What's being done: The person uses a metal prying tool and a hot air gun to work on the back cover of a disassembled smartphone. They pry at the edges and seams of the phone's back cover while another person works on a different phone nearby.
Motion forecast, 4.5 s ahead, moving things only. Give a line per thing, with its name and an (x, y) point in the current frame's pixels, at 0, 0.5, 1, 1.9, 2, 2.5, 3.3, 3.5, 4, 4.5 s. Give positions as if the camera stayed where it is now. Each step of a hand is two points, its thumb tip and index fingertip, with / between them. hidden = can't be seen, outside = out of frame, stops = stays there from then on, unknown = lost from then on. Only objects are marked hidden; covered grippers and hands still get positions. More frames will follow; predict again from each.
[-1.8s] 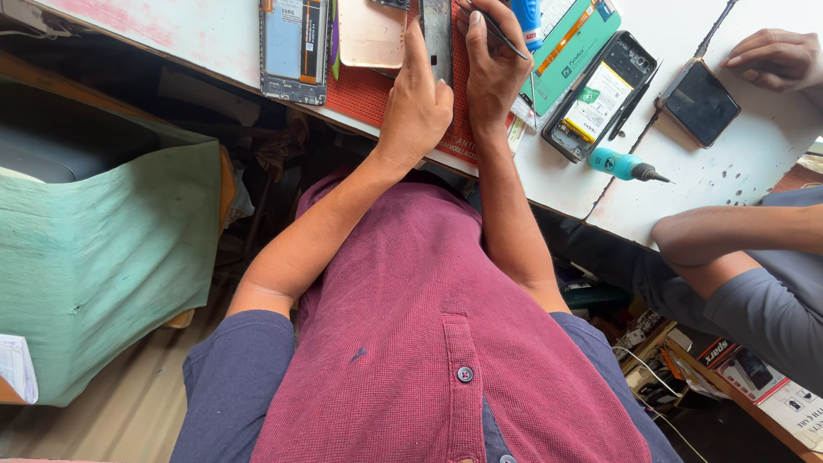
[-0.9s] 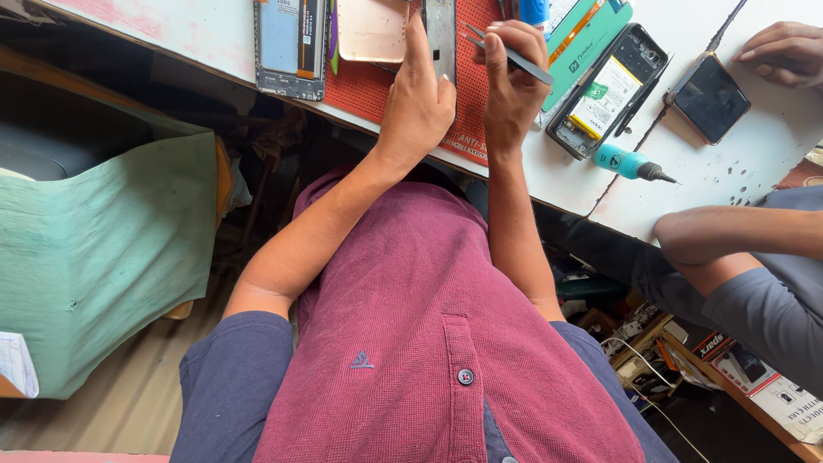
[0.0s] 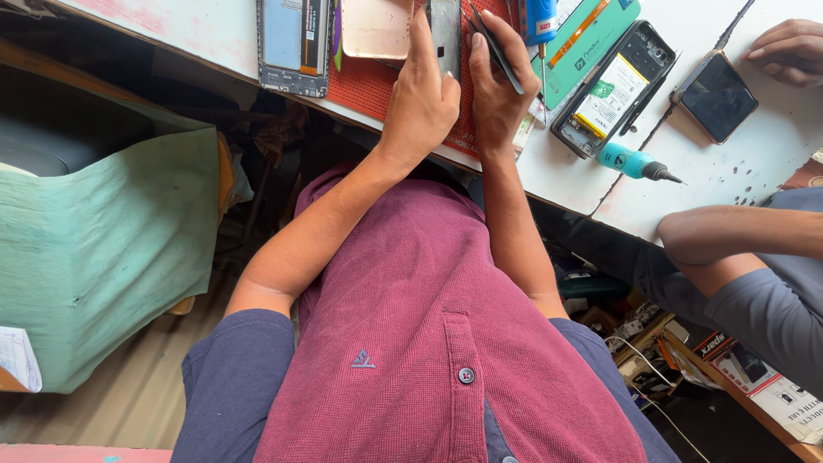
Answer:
black metal tweezers: (496, 51) (498, 54) (495, 41) (498, 41) (498, 40) (491, 30) stops
right hand: (479, 42)/(489, 18) (481, 42)/(491, 18) (473, 23)/(482, 3) (480, 20)/(481, 3) (479, 20)/(481, 3) (473, 12)/outside stops

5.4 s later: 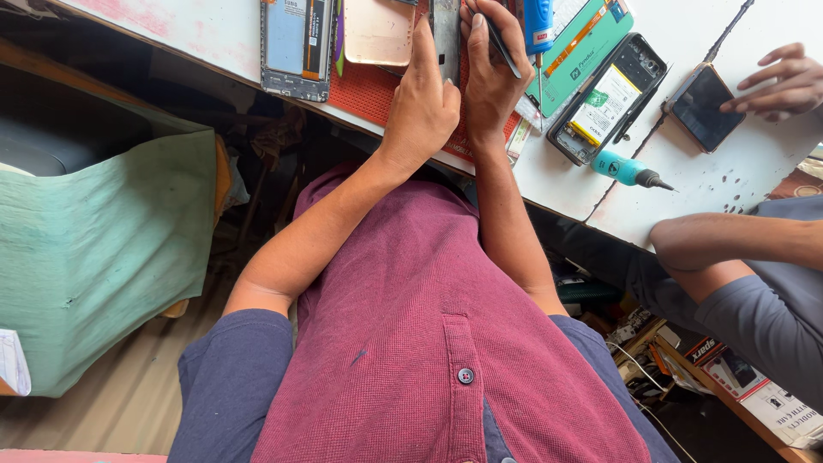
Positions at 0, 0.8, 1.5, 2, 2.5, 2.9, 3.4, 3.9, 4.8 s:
gray phone frame with black rim: (445, 39) (445, 37) (445, 39) (446, 40) (447, 39) (445, 37) (446, 48) (449, 58) (447, 59)
black metal tweezers: (496, 40) (498, 41) (499, 39) (499, 38) (501, 40) (502, 33) (510, 131) (506, 149) (505, 150)
right hand: (478, 22)/(479, 1) (481, 22)/(483, 2) (481, 18)/(480, 0) (480, 21)/(482, 2) (484, 15)/outside (480, 16)/(477, 3) (493, 118)/(494, 104) (489, 139)/(491, 127) (488, 139)/(490, 127)

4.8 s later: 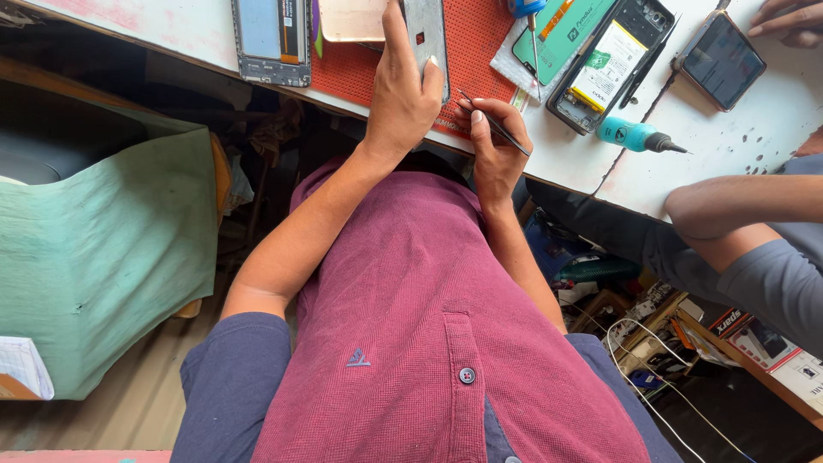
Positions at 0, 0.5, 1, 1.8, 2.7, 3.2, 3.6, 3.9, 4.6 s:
black metal tweezers: (495, 125) (493, 124) (492, 127) (514, 86) (502, 65) (499, 68) stops
left hand: (430, 61)/outside (429, 59)/outside (428, 60)/outside (429, 59)/outside (433, 44)/outside stops
right hand: (477, 114)/(478, 101) (475, 113)/(475, 100) (472, 115)/(473, 103) (488, 79)/(503, 74) (465, 61)/(475, 52) stops

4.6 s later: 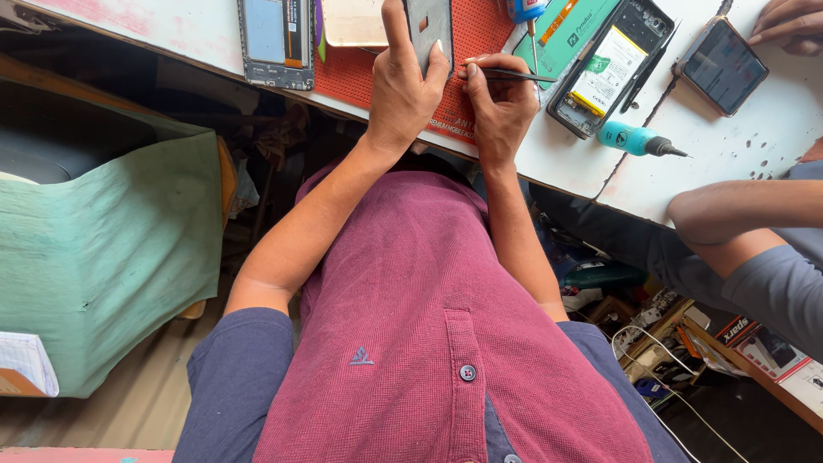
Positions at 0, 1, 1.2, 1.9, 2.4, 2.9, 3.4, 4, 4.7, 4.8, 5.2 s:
gray phone frame with black rim: (430, 23) (475, 58) (448, 49) (437, 84) (434, 75) (434, 76) (434, 77) (428, 83) (421, 93) stops
black metal tweezers: (505, 73) (511, 73) (503, 69) (514, 70) (522, 48) (518, 44) (515, 48) (520, 101) (497, 126) stops
left hand: (439, 44)/outside (439, 104)/(431, 9) (431, 106)/(454, 10) (469, 124)/(467, 45) (474, 107)/(462, 30) (472, 108)/(461, 34) (475, 110)/(462, 36) (475, 116)/(453, 33) (467, 110)/(441, 46) stops
right hand: (472, 68)/(482, 60) (472, 70)/(480, 65) (472, 67)/(480, 64) (484, 63)/(492, 58) (487, 44)/(495, 38) (483, 43)/(492, 35) (481, 49)/(489, 43) (489, 86)/(498, 72) (476, 113)/(487, 97) stops

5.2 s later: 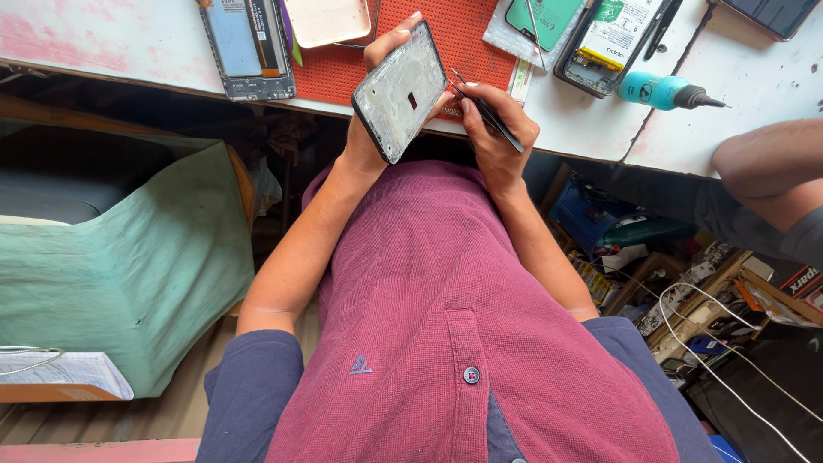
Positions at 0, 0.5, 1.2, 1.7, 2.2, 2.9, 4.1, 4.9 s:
black metal tweezers: (489, 114) (482, 108) (488, 108) (488, 95) (490, 113) (482, 95) (477, 59) (481, 85)
right hand: (464, 102)/(471, 86) (457, 94)/(462, 79) (459, 79)/(460, 64) (464, 85)/(466, 71) (464, 100)/(466, 87) (452, 78)/(454, 64) (450, 48)/(450, 34) (454, 70)/(455, 58)

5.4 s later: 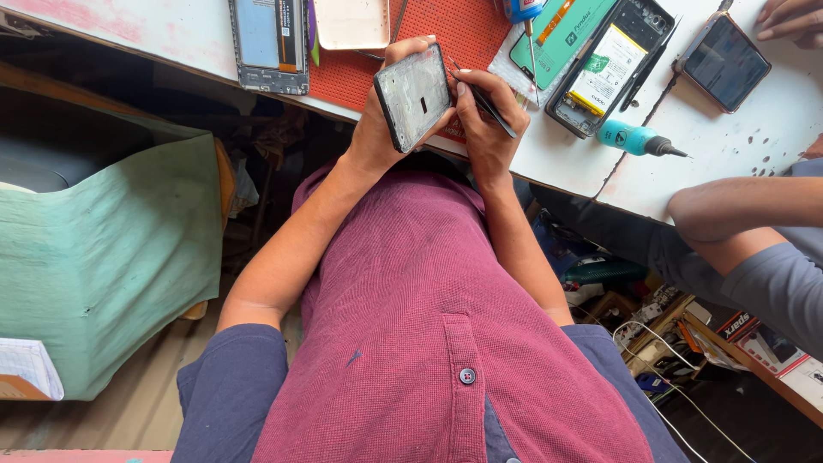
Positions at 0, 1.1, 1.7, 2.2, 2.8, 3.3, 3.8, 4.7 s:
gray phone frame with black rim: (413, 96) (413, 96) (413, 97) (412, 98) (411, 96) (413, 97) (410, 98) (414, 133)
black metal tweezers: (486, 103) (482, 95) (483, 96) (481, 94) (480, 93) (479, 92) (483, 91) (519, 93)
left hand: (460, 116)/(432, 50) (459, 117)/(436, 53) (457, 118)/(432, 50) (455, 118)/(429, 50) (456, 117)/(426, 47) (454, 118)/(428, 49) (453, 116)/(429, 54) (466, 151)/(446, 75)
right hand: (462, 86)/(464, 73) (459, 81)/(461, 68) (459, 82)/(460, 69) (458, 80)/(458, 68) (456, 78)/(458, 65) (455, 72)/(457, 59) (459, 75)/(457, 65) (477, 93)/(497, 74)

